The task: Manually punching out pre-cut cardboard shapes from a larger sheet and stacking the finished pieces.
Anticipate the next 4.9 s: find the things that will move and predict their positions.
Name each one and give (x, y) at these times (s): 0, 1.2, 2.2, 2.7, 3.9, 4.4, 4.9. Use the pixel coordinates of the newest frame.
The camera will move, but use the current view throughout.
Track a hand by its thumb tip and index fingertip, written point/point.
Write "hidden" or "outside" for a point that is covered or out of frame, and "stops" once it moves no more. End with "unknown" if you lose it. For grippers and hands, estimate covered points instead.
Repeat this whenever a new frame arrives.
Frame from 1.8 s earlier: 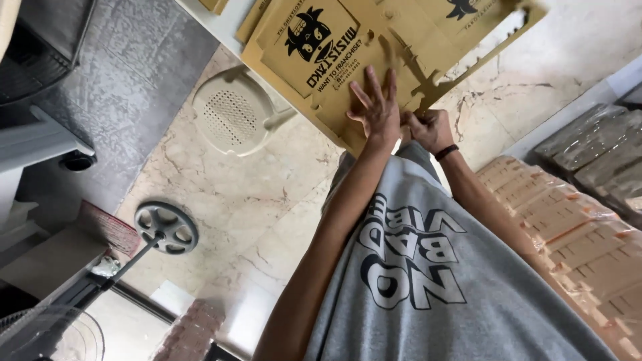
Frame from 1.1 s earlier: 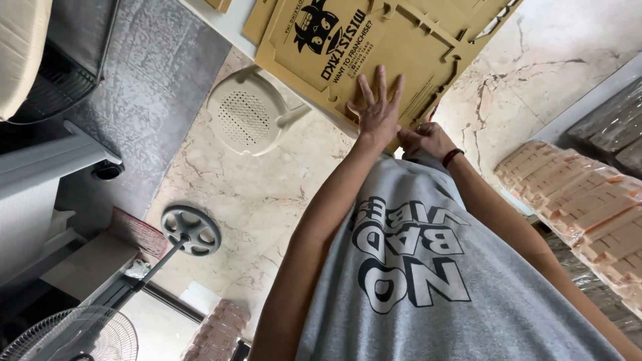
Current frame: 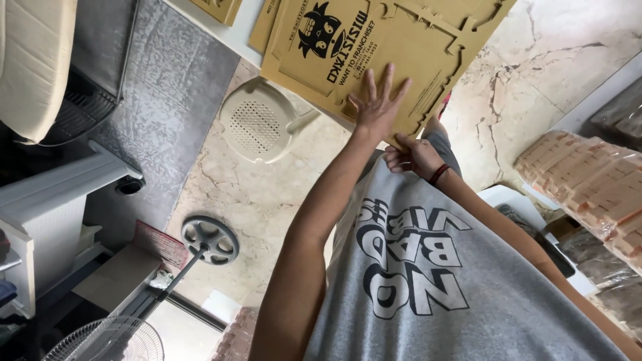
stack of printed die-cut cardboard sheets: (391, 30) (386, 29) outside outside outside outside outside
left hand: (381, 120)/(408, 79) (381, 114)/(409, 78) (350, 113)/(312, 116) (346, 116)/(318, 110) (363, 119)/(337, 127) (390, 126)/(357, 126) (342, 110)/(315, 83)
right hand: (396, 135)/(386, 151) (389, 134)/(391, 157) outside outside outside outside outside

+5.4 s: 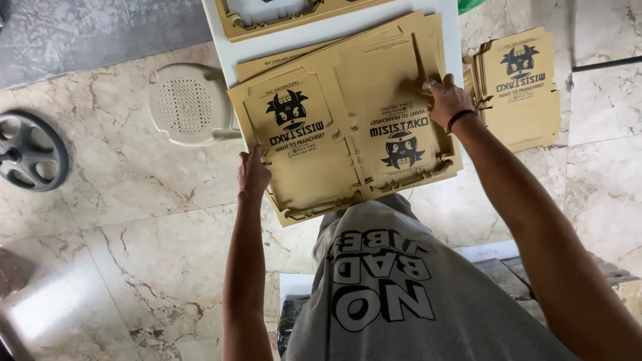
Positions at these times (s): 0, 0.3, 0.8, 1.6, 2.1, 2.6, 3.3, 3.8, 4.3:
stack of printed die-cut cardboard sheets: (346, 118) (344, 123) (343, 121) (348, 121) (348, 122) (345, 121) (345, 123) (348, 127) (351, 134)
left hand: (260, 173)/(264, 147) (264, 168)/(265, 148) (259, 162)/(266, 148) (267, 155)/(269, 139) (268, 154)/(270, 139) (269, 158)/(270, 142) (278, 173)/(262, 137) (299, 219)/(303, 205) (313, 229)/(299, 225)
right hand: (438, 106)/(428, 83) (439, 113)/(432, 93) (451, 111)/(432, 95) (453, 115)/(435, 83) (440, 117)/(450, 91) (445, 171)/(474, 154) (446, 164)/(460, 148) (432, 182)/(430, 170) (442, 178)/(448, 175)

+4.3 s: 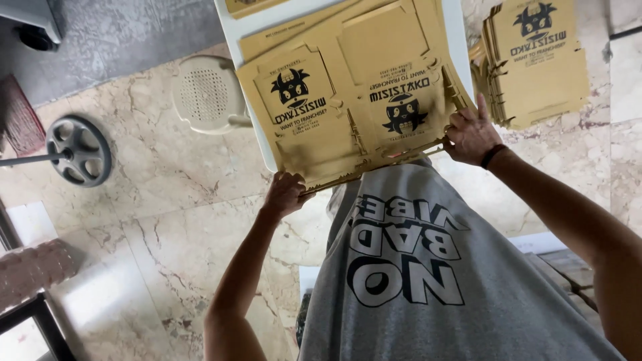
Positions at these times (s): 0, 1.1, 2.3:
stack of printed die-cut cardboard sheets: (346, 95) (361, 123) (361, 123)
bunch of cardboard offcut frames: (366, 150) (374, 101) (378, 56)
left hand: (315, 198)/(303, 195) (247, 149)/(238, 151) (172, 78)/(154, 123)
right hand: (445, 140)/(452, 136) (514, 109)/(519, 113) (607, 25)/outside

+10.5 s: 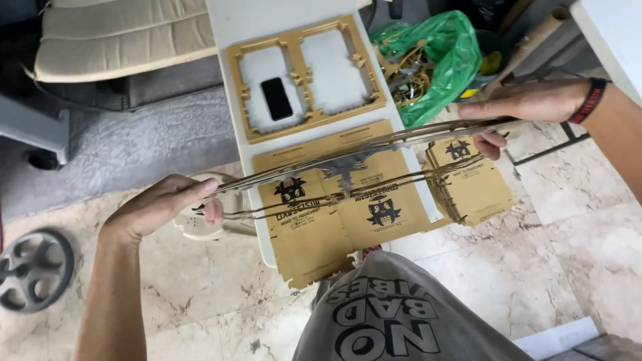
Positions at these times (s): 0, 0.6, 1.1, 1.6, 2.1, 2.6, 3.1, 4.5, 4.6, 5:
bunch of cardboard offcut frames: (346, 175) (344, 177) (346, 190) (325, 160) (343, 207) (340, 205) (340, 207) (338, 198) (336, 194) (327, 195)
left hand: (218, 182)/(208, 225) (212, 180)/(215, 218) (235, 205)/(240, 211) (245, 205)/(238, 202) (300, 300)/(301, 283) (277, 240)/(271, 214) (272, 241)/(274, 219) stops
right hand: (460, 116)/(507, 146) (458, 127)/(499, 155) (458, 168)/(486, 170) (462, 128)/(464, 124) (426, 251)/(430, 243) (418, 227)/(423, 220) (406, 185)/(416, 183) (414, 173)/(419, 165) (418, 172)/(420, 160) (400, 170)/(407, 153)

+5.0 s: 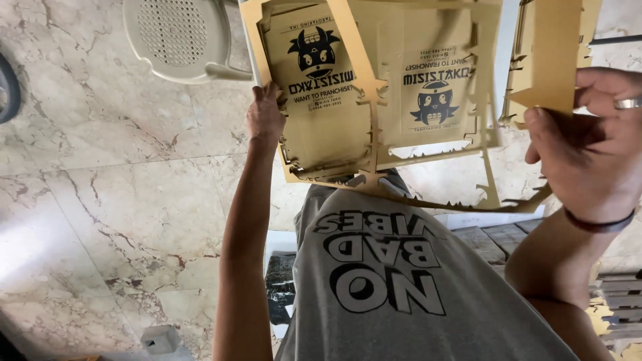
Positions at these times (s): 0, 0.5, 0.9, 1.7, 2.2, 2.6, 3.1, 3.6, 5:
bunch of cardboard offcut frames: (371, 85) (376, 78) (372, 83) (375, 82) (378, 84) (377, 86) (376, 80) (380, 79) (357, 31)
left hand: (270, 115)/(275, 85) (271, 109)/(274, 87) (269, 110)/(273, 88) (272, 110)/(274, 84) (401, 161)/(410, 161) (398, 159)/(409, 168) (409, 167)/(419, 166) (308, 108)/(301, 81) (257, 62)/(230, 48)
right hand: (531, 104)/(570, 81) (512, 81)/(540, 59) (527, 86)/(550, 64) (508, 62)/(520, 70) (504, 51)/(510, 59) (498, 53)/(504, 59) (503, 59)/(516, 49) (477, 73)/(490, 63) unknown

